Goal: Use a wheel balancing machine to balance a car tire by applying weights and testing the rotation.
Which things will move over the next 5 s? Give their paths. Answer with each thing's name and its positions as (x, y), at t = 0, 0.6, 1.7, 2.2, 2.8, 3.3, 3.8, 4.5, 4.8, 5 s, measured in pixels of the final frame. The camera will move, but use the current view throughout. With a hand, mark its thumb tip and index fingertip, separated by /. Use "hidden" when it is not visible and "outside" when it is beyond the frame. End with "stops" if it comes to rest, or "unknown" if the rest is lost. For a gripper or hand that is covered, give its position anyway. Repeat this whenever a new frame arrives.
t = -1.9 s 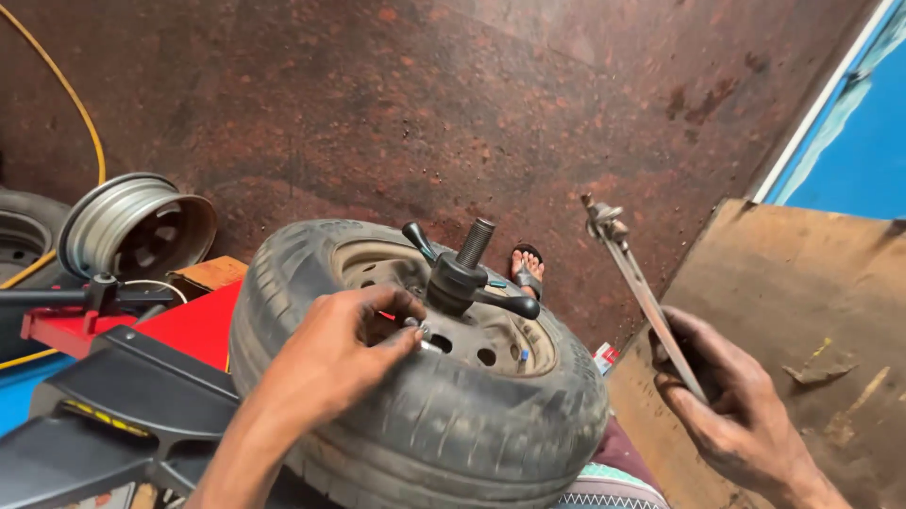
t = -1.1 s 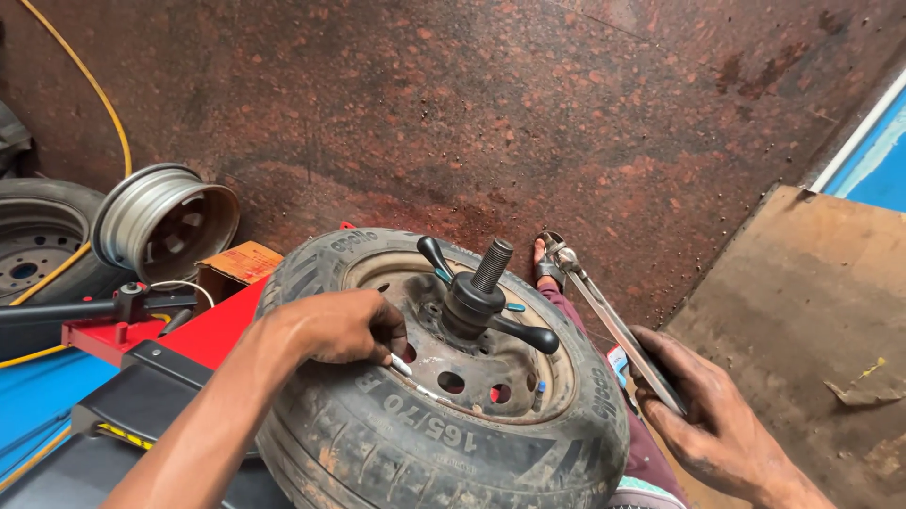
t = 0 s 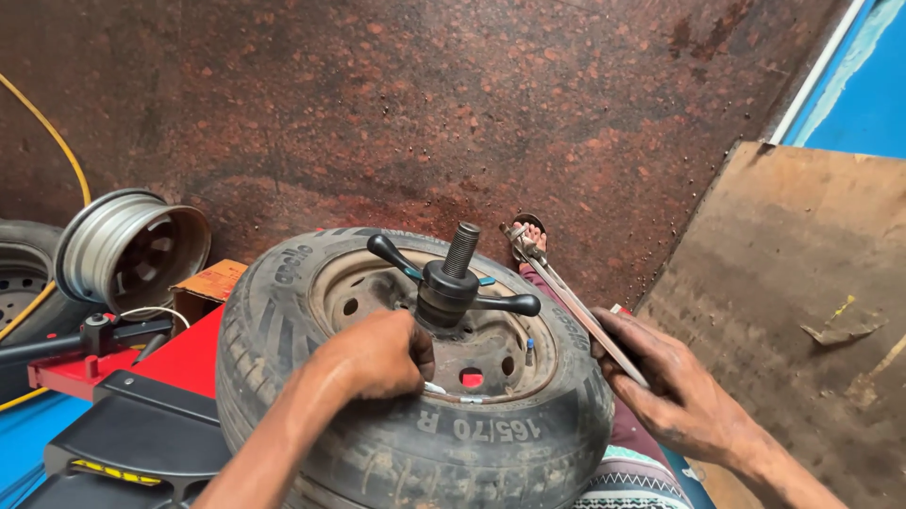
car tire on steel rim: (418, 361) (426, 365) (428, 368) (411, 378) (380, 460) outside outside outside outside outside
metal wheel weight pliers: (573, 301) (565, 321) (547, 281) (526, 287) (462, 346) (279, 460) outside outside outside outside
small silver wheel weight: (435, 387) (442, 400) (425, 408) (425, 408) hidden hidden hidden hidden hidden hidden
left hand: (412, 384)/(422, 375) (422, 395)/(432, 386) (407, 382)/(392, 360) (400, 397)/(390, 360) (343, 504)/(252, 478) outside outside outside outside outside
right hand: (617, 381)/(600, 316) (610, 353)/(577, 317) (634, 321)/(626, 315) (582, 390)/(584, 370) (534, 427)/(504, 374) outside/(424, 481) outside outside outside outside

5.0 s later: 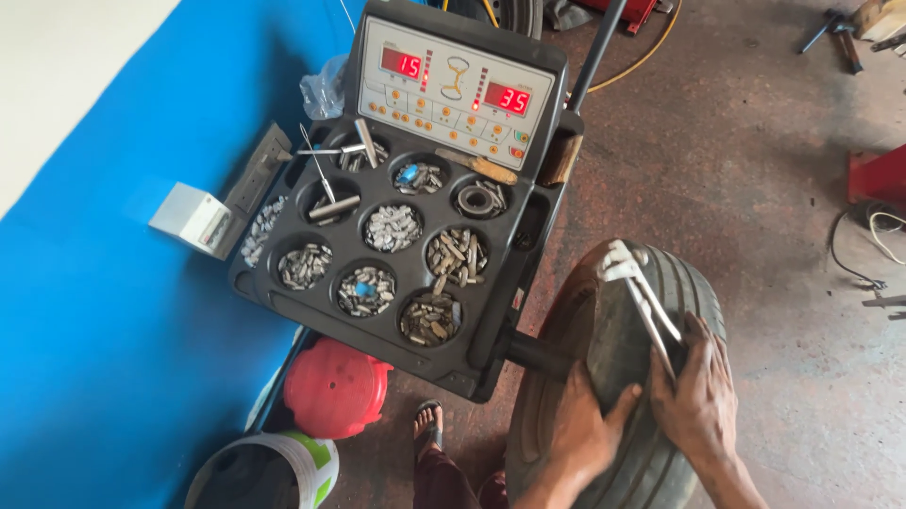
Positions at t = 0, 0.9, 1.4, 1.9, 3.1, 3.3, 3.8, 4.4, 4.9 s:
car tire on steel rim: (617, 379) (557, 368) (548, 339) (548, 321) (554, 310) (550, 311) (563, 325) (507, 309) (491, 303)
metal wheel weight pliers: (644, 300) (612, 293) (614, 280) (619, 278) (631, 281) (626, 280) (638, 261) (563, 257) (520, 274)
left hand: (637, 388)/(574, 358) (443, 371)/(446, 365) (409, 327)/(406, 318) (434, 304)/(431, 296) (437, 254)/(434, 237) (442, 263)/(439, 239) (516, 309)/(518, 306) (566, 331)/(565, 331) (554, 339)/(545, 337)
right hand: (656, 350)/(690, 321) (654, 345)/(681, 310) (652, 340)/(679, 316) (650, 340)/(676, 318) (657, 339)/(680, 317) (653, 337)/(674, 315) (672, 319)/(680, 300) (628, 291)/(631, 277) (584, 269)/(580, 272)

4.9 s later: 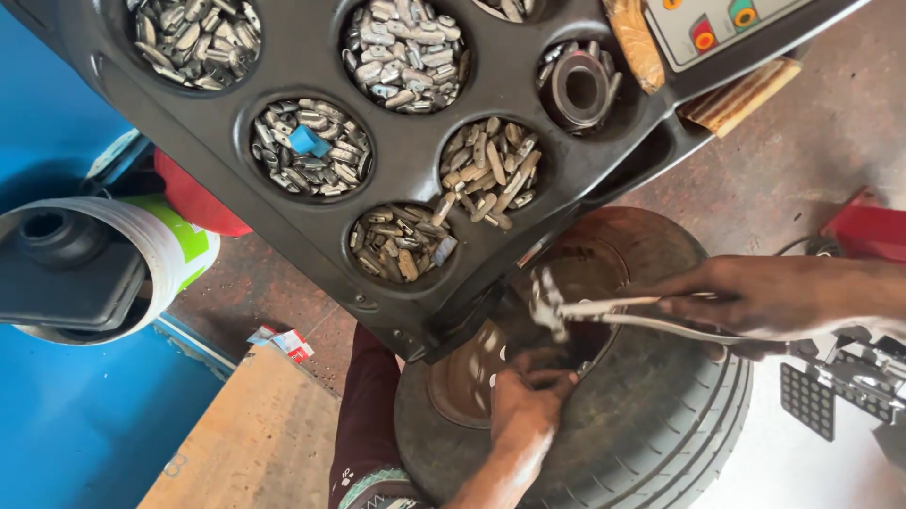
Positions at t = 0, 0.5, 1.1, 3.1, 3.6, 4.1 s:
car tire on steel rim: (573, 365) (531, 344) (529, 376) hidden hidden hidden
metal wheel weight pliers: (623, 311) (582, 285) (585, 287) hidden (592, 272) (592, 272)
left hand: (575, 376)/(557, 354) (569, 371)/(535, 361) (563, 371)/(537, 361) unknown
right hand: (678, 313)/(653, 299) (665, 308)/(666, 308) (725, 347)/(718, 339) unknown

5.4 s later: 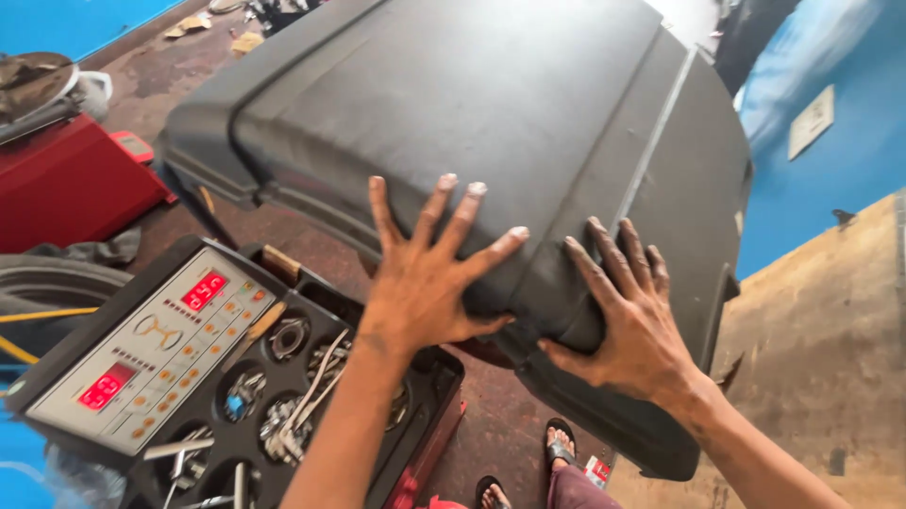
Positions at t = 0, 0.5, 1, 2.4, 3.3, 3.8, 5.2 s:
black wheel balancer hood: (495, 170) (494, 180) (483, 167) (455, 145) (476, 146) (481, 143) (487, 175)
left hand: (502, 321)/(519, 228) (501, 332)/(516, 235) (525, 331)/(520, 227) (513, 339)/(505, 234) (523, 334)/(502, 235) (523, 331)/(500, 238) (520, 324)/(504, 230)
right hand: (545, 346)/(572, 238) (539, 344)/(566, 249) (548, 337)/(571, 251) (533, 341)/(561, 254) (537, 338)/(565, 253) stops

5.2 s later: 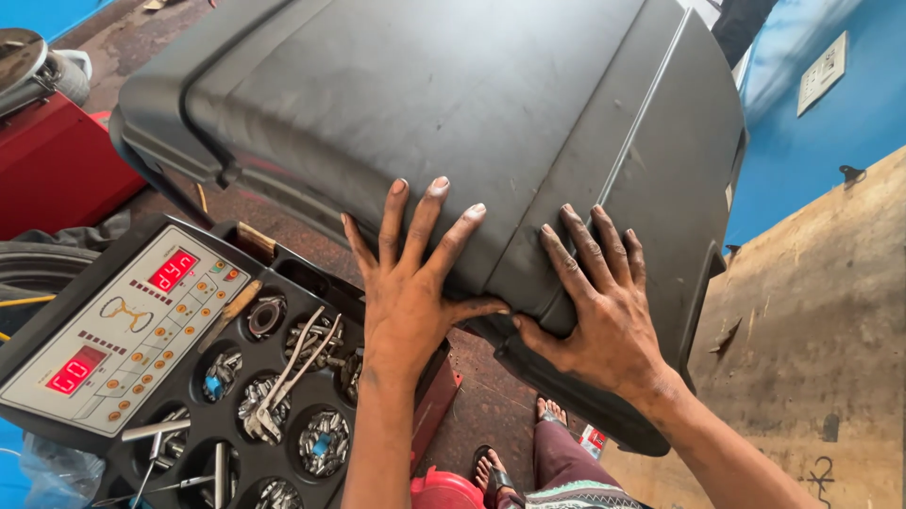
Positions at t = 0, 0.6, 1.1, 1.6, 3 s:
black wheel balancer hood: (460, 148) (462, 146) (463, 145) (463, 153) (478, 170)
right hand: (522, 319)/(549, 227) (523, 319)/(553, 227) (523, 318)/(553, 226) (523, 319)/(552, 227) (528, 342)/(546, 251)

